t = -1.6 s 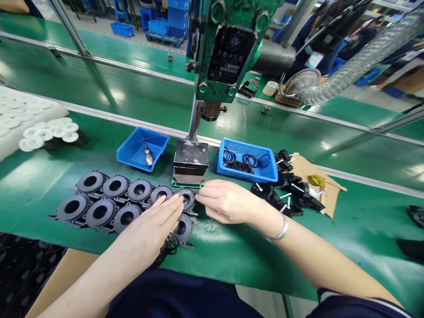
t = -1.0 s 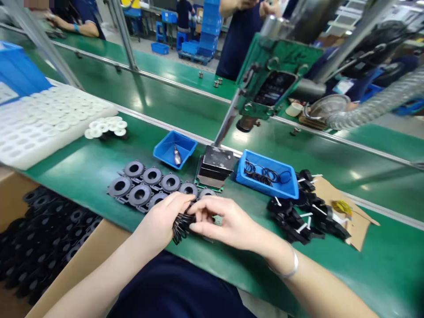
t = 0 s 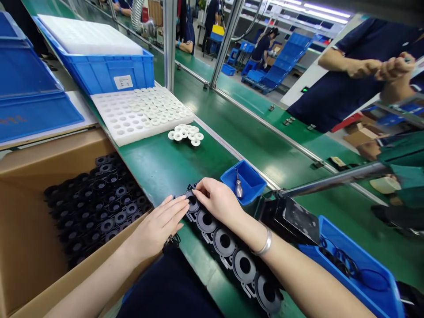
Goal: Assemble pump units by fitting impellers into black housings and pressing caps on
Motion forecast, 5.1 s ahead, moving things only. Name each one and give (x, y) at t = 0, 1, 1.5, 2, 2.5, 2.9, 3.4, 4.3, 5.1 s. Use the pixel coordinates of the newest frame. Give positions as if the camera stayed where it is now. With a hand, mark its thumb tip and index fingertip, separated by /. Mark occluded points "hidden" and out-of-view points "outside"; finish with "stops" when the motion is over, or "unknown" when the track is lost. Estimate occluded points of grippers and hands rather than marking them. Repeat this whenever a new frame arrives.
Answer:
bunch of black O-rings: (172, 240) (171, 240) (182, 259) (180, 266) (186, 270) (192, 273) (201, 279) hidden hidden
left hand: (178, 221)/(191, 207) (178, 218)/(190, 206) (189, 233)/(200, 211) (192, 239)/(206, 227) (193, 240)/(205, 228) (192, 241)/(205, 228) (214, 255)/(221, 233) (207, 265)/(226, 254) (209, 266)/(225, 254)
right hand: (195, 191)/(197, 193) (203, 213)/(196, 209) (204, 227)/(209, 232) (214, 213)/(212, 211) (223, 233)/(223, 233) (219, 245)/(208, 239) (210, 289)/(216, 284) (233, 237)/(234, 239) (243, 274)/(233, 267)

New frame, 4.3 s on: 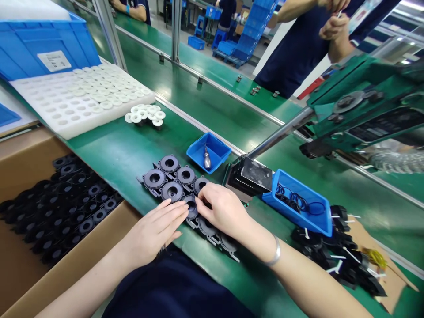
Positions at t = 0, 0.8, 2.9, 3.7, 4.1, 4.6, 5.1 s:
bunch of black O-rings: hidden hidden hidden (211, 265) (199, 286) hidden hidden
left hand: (175, 228)/(189, 213) (178, 228)/(190, 215) (191, 246)/(213, 241) (220, 238)/(236, 220) (209, 249)/(230, 237) (211, 258)/(229, 248) (212, 263)/(229, 252)
right hand: (198, 199)/(200, 201) (204, 226)/(197, 223) (230, 244)/(225, 241) (216, 277)/(222, 276) (243, 238)/(245, 247) (241, 234)/(236, 227) (254, 260)/(247, 255)

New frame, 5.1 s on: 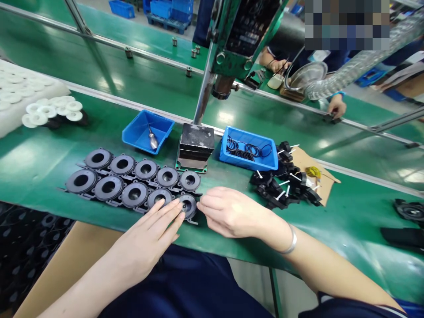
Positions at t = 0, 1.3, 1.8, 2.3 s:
right hand: (203, 214)/(200, 212) (204, 199)/(200, 193) (205, 197)/(199, 196) unknown

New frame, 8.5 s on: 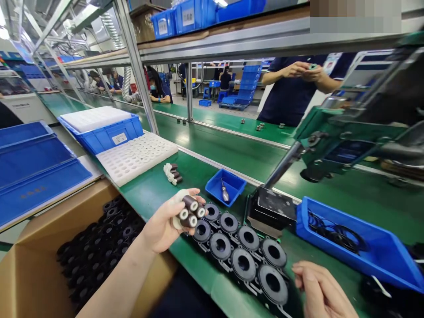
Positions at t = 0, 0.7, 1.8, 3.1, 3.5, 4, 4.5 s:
white-topped impeller: (184, 215) (213, 243) (256, 272) (231, 286) (216, 269) (206, 253) (197, 235)
white-topped impeller: (191, 204) (229, 239) hidden (238, 263) (225, 249) (220, 248) (211, 237)
white-topped impeller: (200, 212) hidden hidden (256, 269) (241, 258) (237, 252) (226, 239)
white-topped impeller: (191, 221) (227, 254) (284, 287) (255, 294) (234, 278) (250, 271) (237, 251)
left hand: (185, 202)/(196, 192) (250, 285)/(238, 231) outside/(263, 249) (237, 290)/(249, 246) (221, 267)/(231, 230) (211, 259)/(227, 236) (218, 244)/(217, 234)
right hand: (303, 272)/(295, 281) (296, 291)/(290, 277) (295, 278)/(269, 259) (252, 314)/(246, 263) (241, 294)/(240, 246) (238, 273)/(234, 255) (222, 248)/(214, 233)

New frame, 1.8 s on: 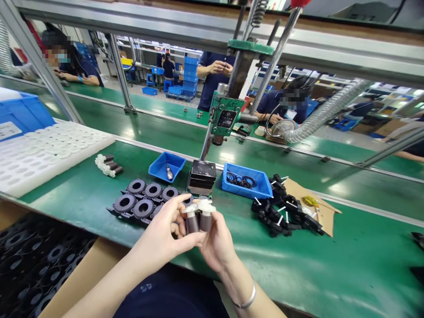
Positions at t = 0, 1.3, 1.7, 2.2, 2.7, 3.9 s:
white-topped impeller: (191, 217) (169, 233) (157, 226) (148, 218) (137, 206) (148, 180)
white-topped impeller: hidden (172, 213) (162, 207) (160, 210) (151, 203) (157, 179)
white-topped impeller: hidden (185, 211) (176, 209) (173, 206) (164, 201) (173, 179)
white-topped impeller: (206, 216) (186, 228) (171, 225) (183, 215) (173, 206) hidden
left hand: (200, 232)/(190, 197) (173, 231)/(177, 196) (162, 223)/(164, 190) (152, 221)/(164, 197) (155, 205)/(156, 199) (159, 186)/(153, 180)
right hand: (208, 205)/(195, 202) (182, 239)/(173, 206) (175, 232)/(168, 196) (173, 220)/(166, 206) (159, 206)/(151, 198) (166, 182)/(167, 176)

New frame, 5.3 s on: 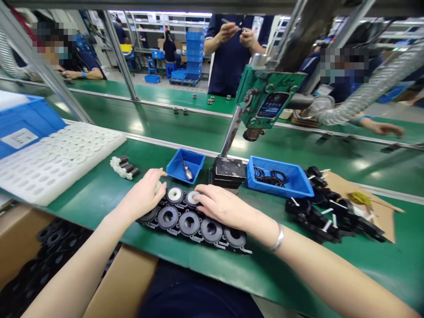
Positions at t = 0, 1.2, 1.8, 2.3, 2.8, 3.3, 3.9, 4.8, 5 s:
cluster of white-topped impellers: (124, 168) (125, 170) (109, 189) (94, 188) (83, 227) (131, 250) (197, 261) (259, 255) (267, 266)
left hand: (165, 183)/(168, 176) (137, 175)/(128, 169) (129, 193)/(115, 190) (109, 177)/(105, 182) (67, 218)/(85, 212) (113, 230)/(128, 217) (173, 226)/(193, 218) (205, 266)/(233, 236) (208, 263)/(224, 237)
right hand: (199, 208)/(193, 200) (254, 204)/(251, 202) stops

